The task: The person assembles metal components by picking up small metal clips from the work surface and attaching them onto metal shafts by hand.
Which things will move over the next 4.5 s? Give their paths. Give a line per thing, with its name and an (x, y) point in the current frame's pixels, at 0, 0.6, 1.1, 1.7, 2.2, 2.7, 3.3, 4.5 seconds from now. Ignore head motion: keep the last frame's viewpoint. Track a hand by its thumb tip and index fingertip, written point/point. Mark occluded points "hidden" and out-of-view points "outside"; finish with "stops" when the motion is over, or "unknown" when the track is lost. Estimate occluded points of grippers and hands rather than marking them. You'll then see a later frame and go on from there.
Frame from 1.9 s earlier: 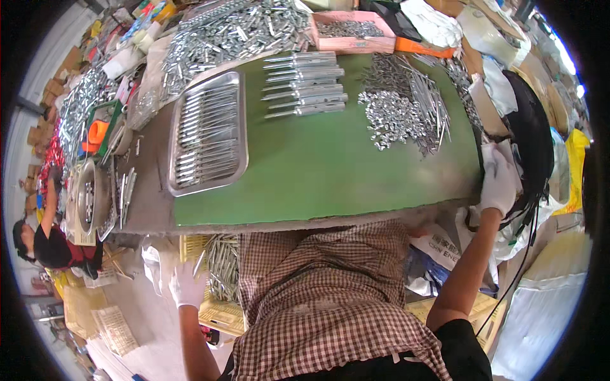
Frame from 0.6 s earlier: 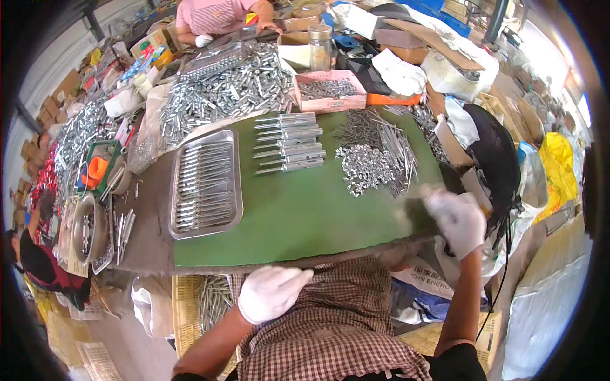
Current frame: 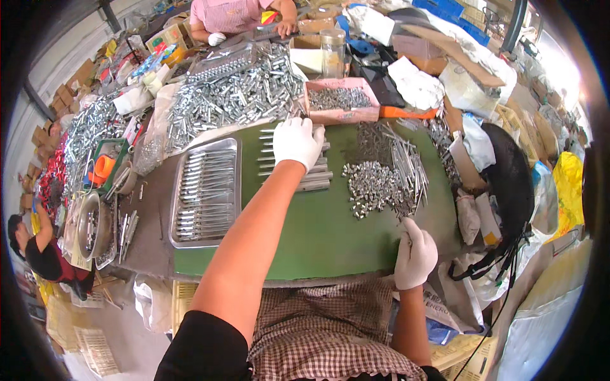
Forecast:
metal shaft with sleeve: (309, 188) (305, 202) (306, 219) (308, 229) (308, 249) (308, 250) (315, 261) (321, 271)
metal shaft with sleeve: (310, 182) (310, 190) (310, 210) (310, 220) (309, 238) (304, 239) stops
bunch of thin dark metal pins: hidden hidden hidden hidden hidden (413, 239) (376, 250) (401, 186)
left hand: (320, 129)/(306, 130) (320, 134)/(307, 143) (322, 154)/(309, 156) (332, 164)/(310, 144) (325, 166)/(312, 145) (312, 258)/(313, 241) (332, 271)/(332, 254) (338, 271)/(345, 261)
right hand: (402, 236)/(404, 221) (401, 235)/(402, 224) (402, 232)/(403, 223) (403, 229)/(404, 222) (402, 228)/(403, 221) (408, 238)/(406, 221) (365, 249)/(350, 245) (393, 190)/(399, 185)

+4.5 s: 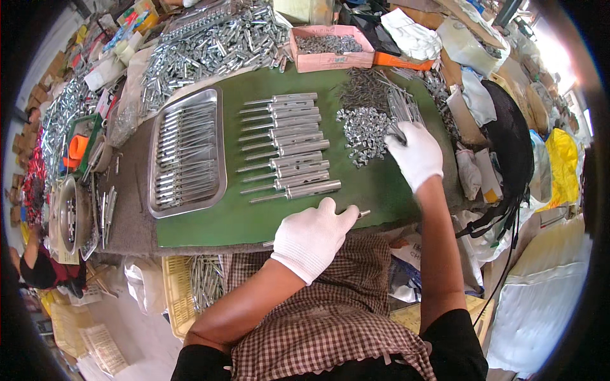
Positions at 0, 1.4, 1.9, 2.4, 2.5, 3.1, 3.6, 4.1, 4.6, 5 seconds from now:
metal shaft with sleeve: (298, 192) (298, 192) (298, 192) (298, 192) (298, 192) (298, 192) (298, 192) (298, 192) (298, 192) (307, 209)
bunch of thin dark metal pins: (398, 135) (377, 214) (402, 154) (395, 160) (393, 179) (375, 213) (399, 186) (398, 193) (380, 196) (382, 204)
left hand: (337, 227)/(344, 215) (341, 225)/(345, 213) (340, 223)/(346, 213) (341, 222)/(346, 213) (340, 223)/(346, 213) (339, 226)/(350, 208) (335, 226)/(350, 206) (335, 225)/(331, 210) (294, 228)/(297, 204) (328, 208)/(325, 197)
right hand: (390, 138)/(396, 134) (364, 216)/(366, 208) (391, 158)/(396, 154) (387, 165)/(393, 161) (381, 183)/(385, 178) (365, 216)/(375, 213) (416, 169)/(392, 192) (414, 177)/(389, 201) (389, 170)/(367, 160) (389, 175)/(369, 168)

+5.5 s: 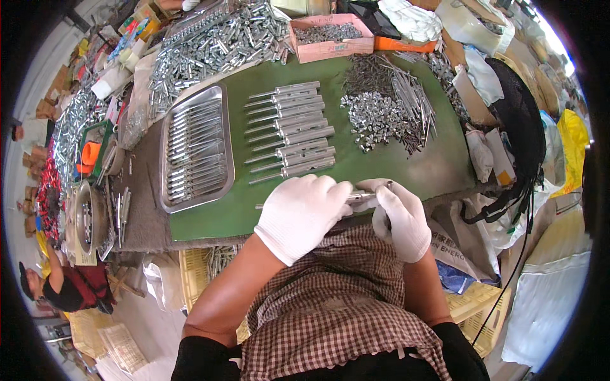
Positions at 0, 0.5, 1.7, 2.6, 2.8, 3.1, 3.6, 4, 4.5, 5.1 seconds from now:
metal shaft with sleeve: (319, 201) (319, 207) (320, 209) (322, 204) (316, 209) (315, 207) (314, 207) (321, 208) (321, 207) (330, 207)
bunch of thin dark metal pins: (389, 191) (385, 192) (395, 177) hidden hidden hidden hidden hidden hidden (411, 163)
left hand: (344, 213)/(342, 192) (338, 207)/(351, 194) (346, 205)/(348, 195) (346, 203)/(351, 190) (339, 208)/(341, 197) (339, 208)/(342, 198) (338, 209)/(342, 197) (350, 207)/(349, 198) (347, 212)/(353, 197) (355, 202)/(359, 188)
right hand: (381, 186)/(363, 191) (372, 196)/(368, 196) (385, 181)/(388, 171) (374, 192)/(376, 183) (366, 197)/(367, 191) (370, 196)/(374, 191) (374, 189)/(378, 186) (365, 199)/(366, 192) (361, 199)/(369, 194) (423, 146)/(401, 168)

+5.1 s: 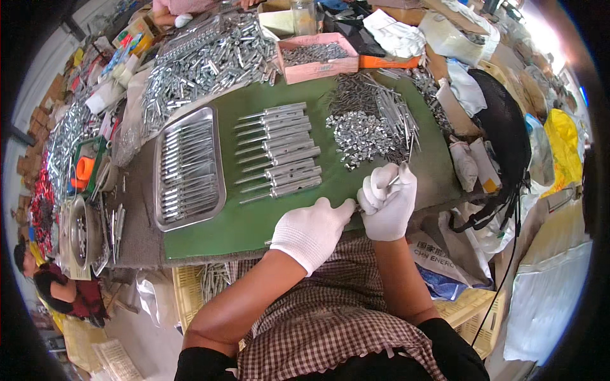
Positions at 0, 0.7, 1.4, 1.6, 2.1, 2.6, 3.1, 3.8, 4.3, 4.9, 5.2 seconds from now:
metal shaft with sleeve: (284, 190) (284, 190) (281, 195) (285, 200) (301, 218) (305, 222) stops
bunch of thin dark metal pins: (393, 181) (391, 192) (377, 206) (379, 217) (364, 203) (376, 194) (373, 129) (389, 166) (384, 194) (386, 174) (363, 204)
left hand: (341, 220)/(344, 206) (344, 220)/(337, 211) (302, 202)/(301, 186) (302, 204)/(301, 192) (321, 224)/(326, 199) (324, 220)/(333, 210) (332, 218)/(338, 210) stops
right hand: (405, 164)/(383, 186) (406, 168)/(383, 203) (383, 177)/(361, 171) (379, 190)/(359, 187) (354, 201)/(346, 205) (365, 191)/(365, 194) (374, 138)/(378, 130) (375, 168)/(381, 165) (370, 196)/(373, 190) (379, 180)/(381, 173) (354, 209)/(356, 202)

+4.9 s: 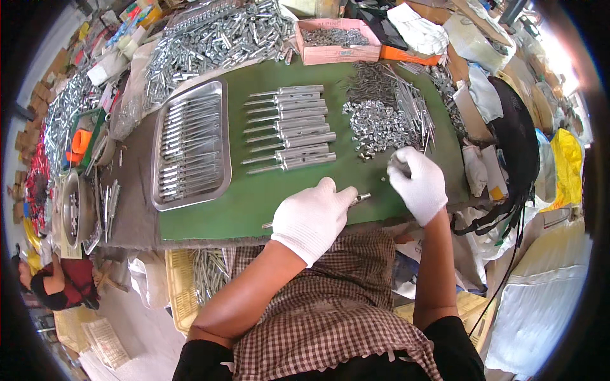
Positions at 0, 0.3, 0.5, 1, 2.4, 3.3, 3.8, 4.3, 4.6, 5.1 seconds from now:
metal shaft with sleeve: (295, 164) (295, 164) (295, 164) (295, 164) (295, 164) (295, 164) (295, 164) (292, 167) (300, 179) (304, 187)
bunch of thin dark metal pins: (401, 167) (377, 195) (378, 195) (366, 196) (388, 200) (404, 192) hidden hidden hidden hidden
left hand: (342, 207)/(347, 198) (343, 207)/(346, 198) (342, 208)/(346, 197) (338, 207)/(343, 197) (349, 210)/(358, 196) (351, 210)/(352, 198) (219, 270)/(211, 257) (309, 183)/(308, 169) (317, 185)/(313, 175) (330, 190)/(324, 186)
right hand: (393, 172)/(396, 164) (367, 199)/(369, 192) (371, 198)/(372, 191) (367, 200)/(364, 188) (374, 202)/(377, 198) (421, 170)/(390, 199) (402, 163)/(387, 156) (344, 189)/(343, 179) (342, 188)/(343, 180) (334, 217)/(334, 207)

